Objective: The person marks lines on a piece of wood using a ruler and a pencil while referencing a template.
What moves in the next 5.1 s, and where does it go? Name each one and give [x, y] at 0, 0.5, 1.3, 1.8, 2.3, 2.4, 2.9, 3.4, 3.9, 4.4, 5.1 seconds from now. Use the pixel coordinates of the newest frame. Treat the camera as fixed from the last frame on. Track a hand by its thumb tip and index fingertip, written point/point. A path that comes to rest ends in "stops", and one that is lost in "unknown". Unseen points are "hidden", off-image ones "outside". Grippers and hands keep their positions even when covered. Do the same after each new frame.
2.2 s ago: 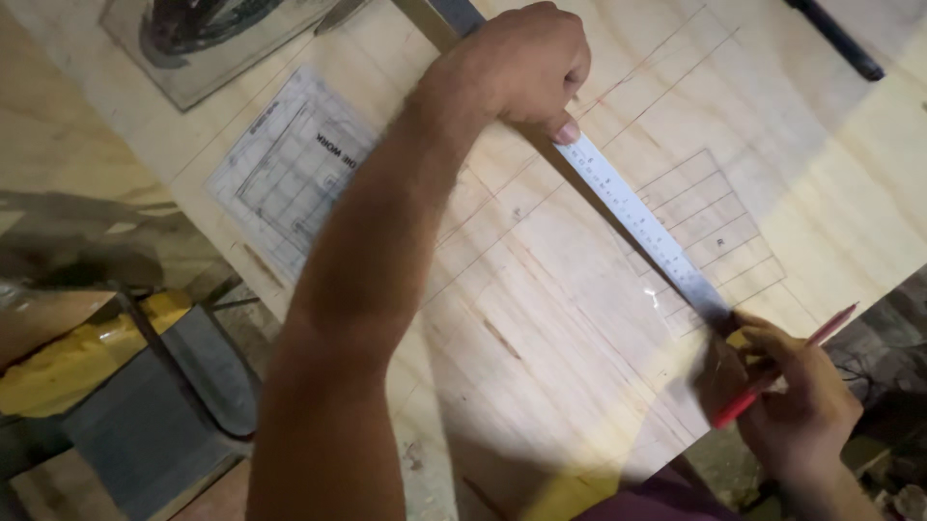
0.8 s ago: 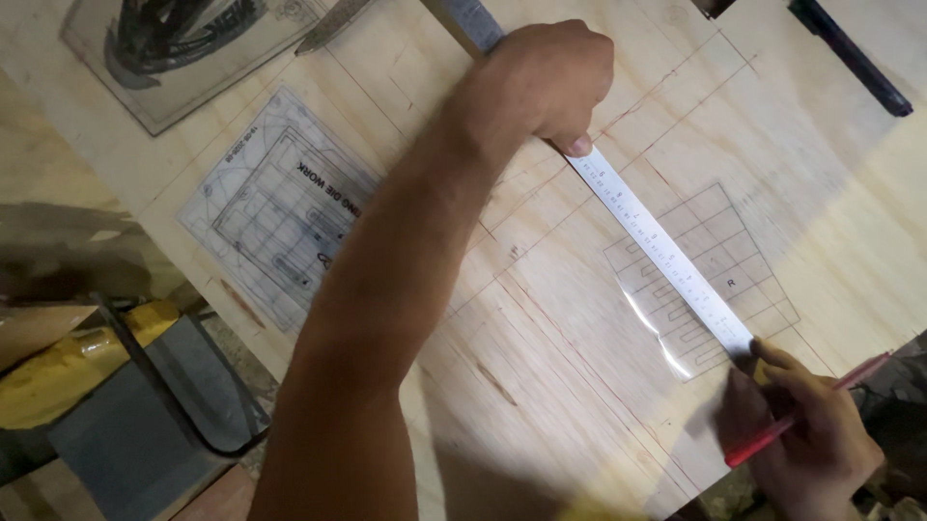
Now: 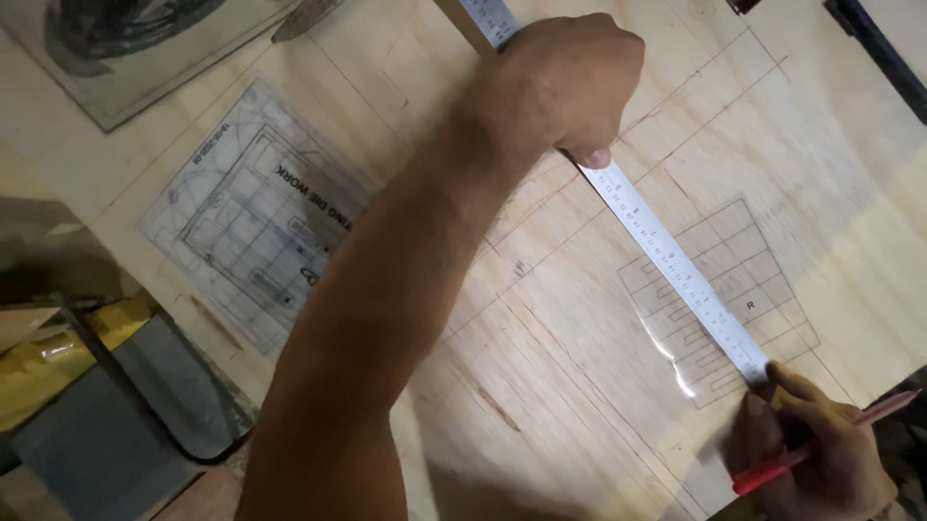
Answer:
long steel ruler: [545, 101] [550, 100] [529, 66] [541, 40] [551, 46] [550, 48] [522, 68] [620, 226] [686, 351] [704, 368] [715, 375]
red pen: [826, 441] [826, 440] [895, 458] [886, 456] [889, 455] [909, 448] outside [742, 335] [908, 507] [785, 487] [780, 500]
clear template with slots marked R: [718, 300] [718, 300] [718, 300] [718, 300] [718, 300] [718, 300] [718, 300] [713, 266] [738, 208] stops
left hand: [589, 158]/[585, 114] [598, 154]/[593, 114] [582, 119]/[577, 81] [605, 112]/[572, 83] [611, 118]/[583, 88] [613, 117]/[586, 87] [588, 115]/[557, 84] [634, 230]/[615, 225] [685, 369]/[665, 348] [622, 411]/[740, 337] [636, 429]/[744, 339]
right hand: [762, 410]/[760, 402] [763, 398]/[767, 393] [859, 424]/[881, 390] [822, 405]/[832, 377] [829, 386]/[834, 367] [835, 387]/[842, 366] [869, 426]/[868, 400] [700, 332]/[760, 287] [894, 452]/[889, 412] [725, 450]/[729, 425] [719, 454]/[727, 424]

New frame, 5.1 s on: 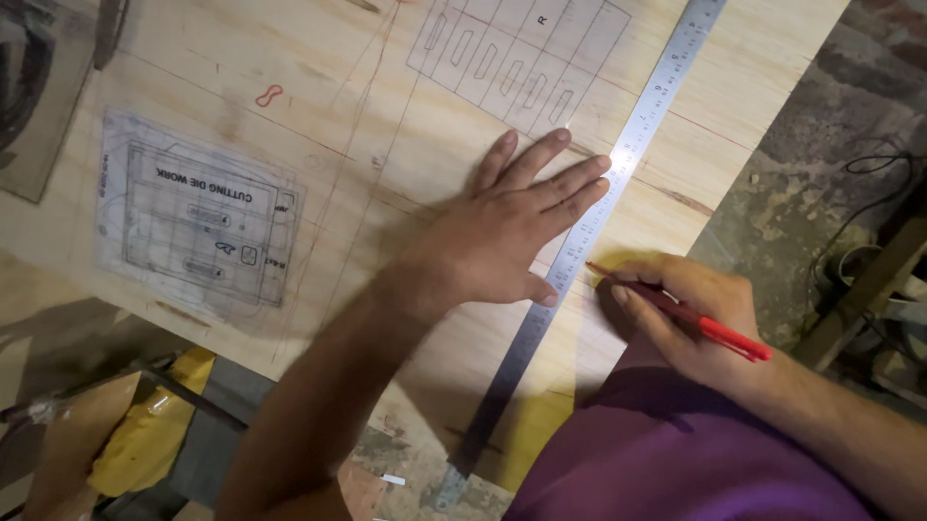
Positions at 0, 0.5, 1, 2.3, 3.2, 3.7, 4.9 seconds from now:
long steel ruler: [591, 224] [588, 221] [586, 223] [547, 302] [561, 278] [523, 272] [195, 193]
red pen: [681, 311] [675, 312] [671, 314] [777, 268] [821, 310] [814, 345] [569, 333]
left hand: [545, 302]/[602, 180] [546, 303]/[605, 177] [543, 299]/[604, 182] [524, 360]/[501, 348] [505, 345]/[493, 332] [490, 318]/[480, 313] [228, 227]/[225, 190]
right hand: [620, 293]/[617, 264] [614, 293]/[614, 266] [610, 296]/[613, 274] [744, 233]/[722, 215] [792, 271]/[760, 254] [798, 307]/[763, 282] [530, 285]/[553, 288]

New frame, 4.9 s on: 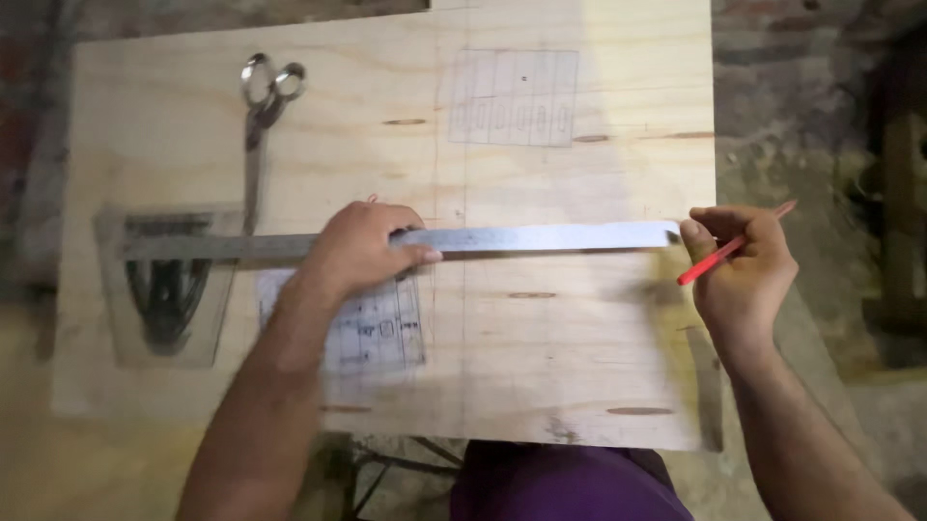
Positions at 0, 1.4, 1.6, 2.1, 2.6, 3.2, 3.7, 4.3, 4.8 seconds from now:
long steel ruler: [406, 242] [379, 217] [378, 218] [382, 221] [370, 213] [373, 213] [370, 209] [555, 104] [645, 112]
red pen: [736, 245] [665, 248] [670, 245] [719, 243] [731, 199] [721, 199] [761, 208] [710, 284] [673, 302]
left hand: [437, 258]/[421, 236] [429, 231]/[426, 218] [430, 230]/[427, 215] [432, 229]/[429, 215] [432, 213]/[426, 211] [431, 213]/[429, 202] [422, 215]/[421, 188] [605, 58]/[601, 30] [643, 43]/[629, 26]
right hand: [686, 222]/[706, 218] [644, 236]/[652, 223] [648, 229]/[656, 224] [696, 214]/[704, 194] [680, 168]/[687, 162] [668, 158]/[674, 154] [695, 169]/[701, 160] [685, 227]/[685, 193] [660, 268]/[669, 239]

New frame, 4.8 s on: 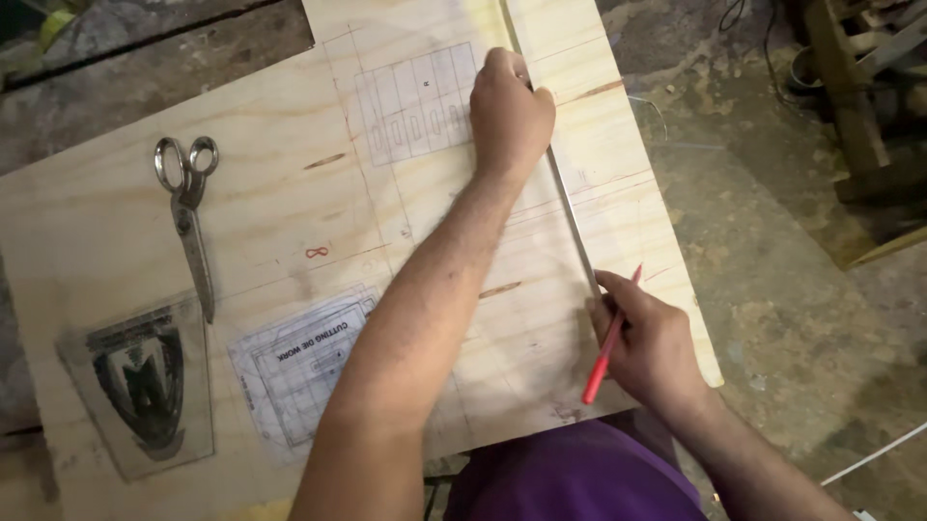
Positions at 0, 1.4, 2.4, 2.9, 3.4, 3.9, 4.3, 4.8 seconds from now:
long steel ruler: [550, 152] [557, 160] [559, 165] [559, 169] [564, 180] [562, 175] [567, 167] [564, 161]
red pen: [613, 336] [643, 183] [634, 189] [595, 110] [588, 101] [624, 157] [643, 182] [647, 168]
left hand: [540, 87]/[522, 75] [578, 235]/[530, 96] [581, 238]/[532, 100] [574, 236]/[532, 100] [575, 239]/[535, 104] [576, 242]/[536, 102] [581, 241]/[541, 99] [585, 239]/[541, 99]
right hand: [594, 303]/[598, 271] [584, 183]/[587, 178] [580, 179]/[587, 172] [564, 146]/[574, 141] [553, 108]/[558, 100] [575, 164]/[578, 151] [592, 190]/[592, 178] [596, 195]/[595, 183]

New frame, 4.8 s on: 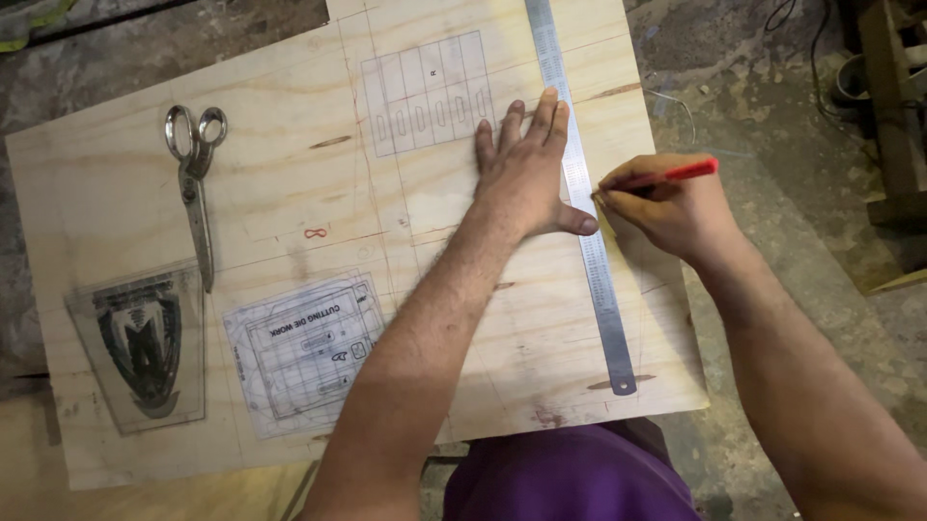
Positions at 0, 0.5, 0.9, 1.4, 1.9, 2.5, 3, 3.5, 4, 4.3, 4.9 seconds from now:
long steel ruler: [575, 169] [575, 172] [576, 177] [607, 185] [635, 187] [642, 203] stops
red pen: [658, 178] [611, 21] [687, 195] [637, 299] [665, 313] [592, 217] [592, 202] [605, 181] stops
clear template with slots marked R: [427, 94] [427, 94] [427, 94] [427, 94] [471, 145] [504, 200] [506, 190] [503, 175] stops
left hand: [593, 244]/[559, 106] [589, 247]/[564, 109] [594, 258]/[564, 120] [592, 262]/[579, 145] [466, 217]/[443, 162] [479, 248]/[461, 197] [453, 230]/[443, 181] [444, 217]/[434, 161] [442, 210]/[434, 157] [438, 208]/[430, 156] [434, 207]/[427, 163]
right hand: [606, 201]/[606, 190] [578, 71]/[585, 66] [630, 169]/[631, 156] [603, 290]/[615, 246] [620, 287]/[638, 252] [552, 220]/[549, 184] [556, 214]/[554, 172] [565, 198]/[563, 157] [562, 192]/[561, 154] stops

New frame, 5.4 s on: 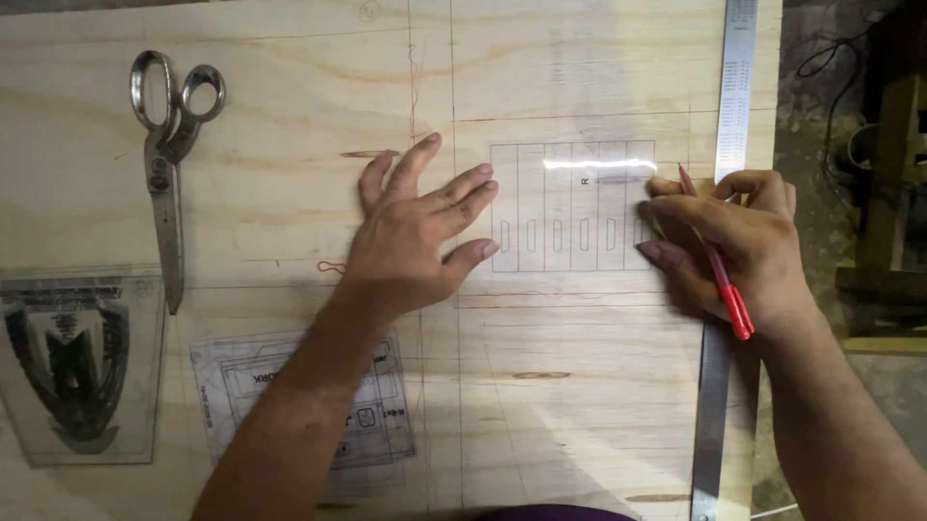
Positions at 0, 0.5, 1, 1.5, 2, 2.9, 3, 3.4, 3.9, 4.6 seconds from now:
red pen: [714, 253] [721, 255] [722, 260] [725, 255] [725, 255] [729, 256] [729, 256] [731, 259] stops
right hand: [644, 255]/[658, 204] [655, 256]/[668, 208] [652, 258]/[666, 209] [653, 258]/[669, 206] [653, 257]/[672, 205] [656, 259]/[672, 210] [657, 260]/[672, 209] [659, 264]/[674, 212] stops

